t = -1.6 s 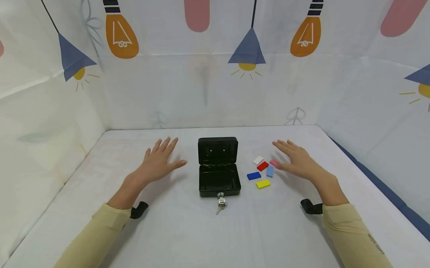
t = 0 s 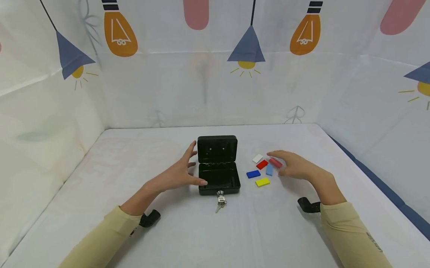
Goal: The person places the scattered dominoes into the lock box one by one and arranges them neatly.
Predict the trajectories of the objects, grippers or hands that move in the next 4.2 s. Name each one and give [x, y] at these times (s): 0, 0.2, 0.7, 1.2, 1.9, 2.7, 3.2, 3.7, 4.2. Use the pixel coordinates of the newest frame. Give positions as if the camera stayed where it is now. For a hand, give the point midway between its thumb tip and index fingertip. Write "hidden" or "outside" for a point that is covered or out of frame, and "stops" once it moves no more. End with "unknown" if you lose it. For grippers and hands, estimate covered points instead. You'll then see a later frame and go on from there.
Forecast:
pink domino: [275, 163] [275, 163] [276, 163] [277, 164] [276, 164] [275, 163] [275, 161] [269, 160] [261, 161]
right hand: [276, 165] [277, 166] [278, 166] [280, 165] [280, 165] [277, 165] [275, 164] [269, 163] [261, 163]

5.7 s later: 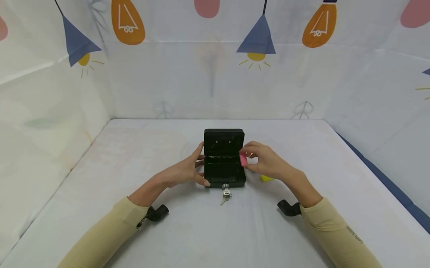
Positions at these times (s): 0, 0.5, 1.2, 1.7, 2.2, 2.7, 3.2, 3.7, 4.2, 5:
pink domino: [243, 160] [234, 163] [222, 170] [220, 171] [221, 173] [219, 171] [215, 168] [209, 167] stops
right hand: [243, 162] [233, 165] [221, 172] [220, 173] [222, 174] [223, 175] [219, 171] [214, 170] [212, 171] [215, 169]

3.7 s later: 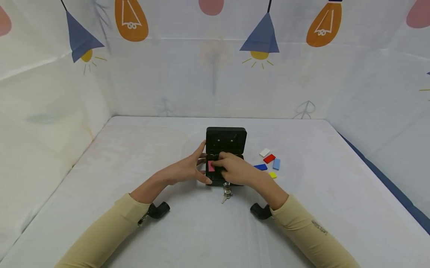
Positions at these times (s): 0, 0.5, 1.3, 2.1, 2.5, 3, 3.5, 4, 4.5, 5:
right hand: [216, 169] [214, 170] [217, 168] [231, 163] [238, 159] [248, 153] [256, 150] [261, 149] [264, 151] [267, 152]

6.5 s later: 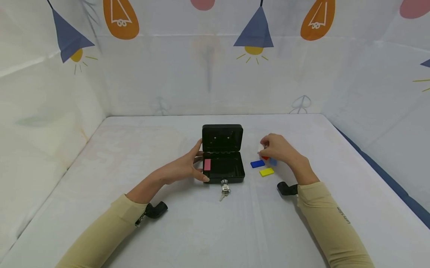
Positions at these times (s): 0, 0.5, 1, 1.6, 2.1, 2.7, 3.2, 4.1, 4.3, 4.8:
white domino: [261, 148] [258, 148] [256, 147] [253, 147] [249, 148] [245, 151] [239, 154] [227, 159] [226, 159] [223, 161]
right hand: [262, 149] [258, 148] [256, 147] [254, 148] [248, 150] [245, 152] [239, 156] [226, 161] [226, 162] [222, 164]

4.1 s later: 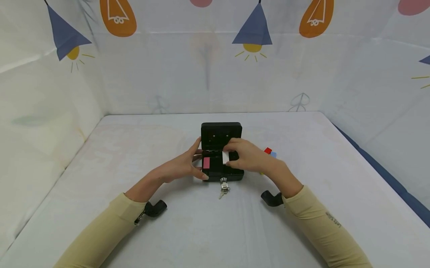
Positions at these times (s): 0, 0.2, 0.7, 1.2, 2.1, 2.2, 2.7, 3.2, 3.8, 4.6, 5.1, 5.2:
white domino: [226, 157] [225, 157] [222, 160] [220, 162] [219, 164] [219, 165] [217, 164] [214, 162] stops
right hand: [225, 159] [225, 160] [221, 162] [219, 165] [218, 166] [219, 167] [218, 167] [218, 166] [217, 164] [223, 161] [230, 157] [232, 156]

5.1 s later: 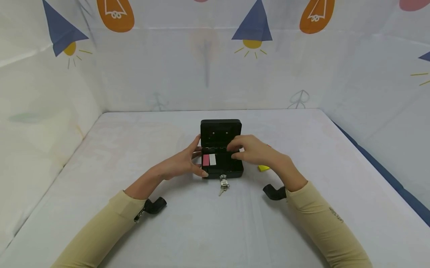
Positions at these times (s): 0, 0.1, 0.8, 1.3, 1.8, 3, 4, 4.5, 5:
dark blue domino: [259, 158] [259, 158] [259, 158] [259, 158] [256, 159] [256, 160] [255, 160] [251, 152] [242, 151]
right hand: [230, 155] [232, 153] [248, 152] [255, 156] [256, 159] [257, 161] [255, 160] [251, 152] [243, 150]

